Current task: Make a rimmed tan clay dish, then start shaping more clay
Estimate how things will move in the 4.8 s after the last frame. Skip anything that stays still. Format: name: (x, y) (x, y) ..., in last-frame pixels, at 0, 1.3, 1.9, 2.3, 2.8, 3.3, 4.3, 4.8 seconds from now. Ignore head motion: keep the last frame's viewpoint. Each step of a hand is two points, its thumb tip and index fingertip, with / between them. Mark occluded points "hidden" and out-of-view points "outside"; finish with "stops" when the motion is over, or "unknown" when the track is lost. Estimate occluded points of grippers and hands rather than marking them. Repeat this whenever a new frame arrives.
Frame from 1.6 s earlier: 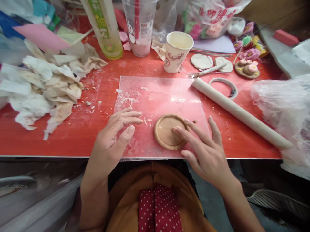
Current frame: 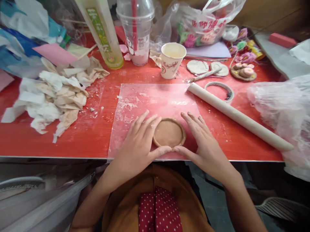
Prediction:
left hand: (170, 148)/(162, 120) (159, 134)/(158, 116) (149, 132)/(156, 117) (157, 138)/(161, 121) (159, 137)/(162, 123) (157, 135)/(158, 118) (165, 141)/(163, 118) (167, 140)/(164, 115)
right hand: (174, 149)/(182, 115) (179, 143)/(182, 115) (182, 141)/(187, 114) (182, 140)/(187, 115) (183, 140)/(184, 119) (182, 143)/(183, 120) (174, 144)/(172, 117) (174, 142)/(172, 114)

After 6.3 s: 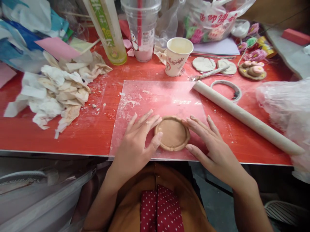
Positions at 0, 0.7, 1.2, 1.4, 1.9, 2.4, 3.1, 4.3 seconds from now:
left hand: (161, 135)/(161, 119) (152, 133)/(158, 123) (156, 133)/(160, 120) (151, 136)/(156, 122) (157, 158)/(158, 134) (140, 149)/(141, 126) (123, 126)/(124, 103) (122, 126)/(125, 110)
right hand: (185, 146)/(185, 121) (190, 169)/(189, 143) (194, 167)/(193, 142) (194, 162)/(196, 137) (190, 160)/(192, 134) (195, 160)/(200, 135) (173, 143)/(162, 120) (169, 163)/(159, 136)

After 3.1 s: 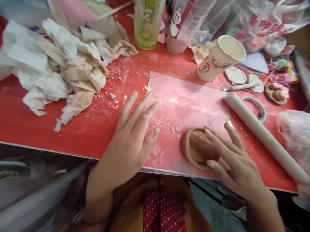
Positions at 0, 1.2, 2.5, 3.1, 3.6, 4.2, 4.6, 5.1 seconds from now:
left hand: (156, 132)/(167, 105) (156, 132)/(161, 113) (157, 139)/(167, 120) (203, 171)/(211, 151) (204, 173)/(213, 156) (210, 167)/(217, 149) (210, 175)/(219, 154) (193, 155)/(213, 137)
right hand: (205, 160)/(207, 135) (198, 181)/(198, 152) (228, 176)/(249, 168) (240, 178)/(275, 161) (240, 177)/(278, 163) (240, 177)/(277, 163) (233, 175)/(265, 162) (221, 179)/(241, 165)

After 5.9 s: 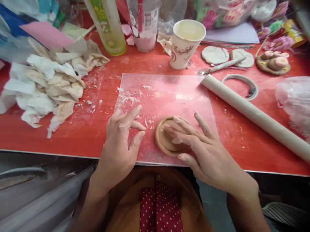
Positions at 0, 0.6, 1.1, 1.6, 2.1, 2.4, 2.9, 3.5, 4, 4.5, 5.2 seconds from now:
left hand: (142, 133)/(142, 108) (139, 133)/(131, 104) (141, 134)/(133, 105) (141, 135)/(138, 108) (141, 136)/(145, 117) (141, 135)/(148, 122) (141, 136)/(149, 126) stops
right hand: (176, 157)/(172, 145) (181, 150)/(172, 142) (177, 147)/(170, 147) (181, 145)/(176, 140) (183, 149)/(176, 143) (183, 155)/(171, 144) (184, 154)/(174, 145) (192, 146)/(176, 137) (204, 160)/(182, 117) (201, 158)/(186, 112) (206, 164)/(182, 121)

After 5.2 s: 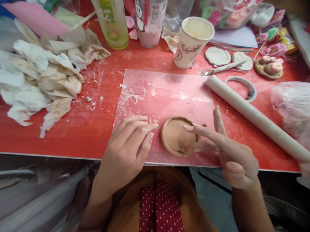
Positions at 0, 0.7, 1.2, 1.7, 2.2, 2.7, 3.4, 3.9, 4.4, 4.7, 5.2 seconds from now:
left hand: (148, 137)/(157, 128) (148, 137)/(159, 127) (159, 140)/(167, 133) (189, 147)/(192, 145) unknown
right hand: (220, 165)/(194, 121) (232, 159)/(212, 122) (237, 146)/(220, 136) (205, 153)/(214, 146) (205, 149)/(216, 147) (201, 154)/(211, 151) (243, 145)/(244, 138) (222, 153)/(224, 144) (219, 143)/(219, 125) (224, 137)/(212, 130) (192, 151)/(182, 131)

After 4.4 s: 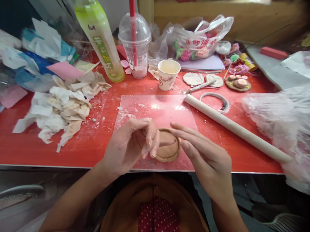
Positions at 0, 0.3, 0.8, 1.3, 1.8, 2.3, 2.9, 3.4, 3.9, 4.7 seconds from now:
left hand: (150, 118)/(147, 147) (140, 121)/(140, 149) (112, 120)/(107, 137) (109, 121)/(104, 138) (109, 123)/(105, 138) (110, 122)/(105, 137) (111, 122)/(104, 139) (110, 121)/(103, 140) (84, 118)/(98, 117) (150, 123)/(149, 126)
right hand: (181, 147)/(173, 134) (185, 142)/(171, 137) (173, 157)/(163, 140) (174, 168)/(165, 139) (177, 179)/(165, 138) (170, 172)/(160, 134) (171, 182)/(154, 143) (183, 183)/(159, 137) (234, 128)/(219, 120) (210, 122)/(195, 119)

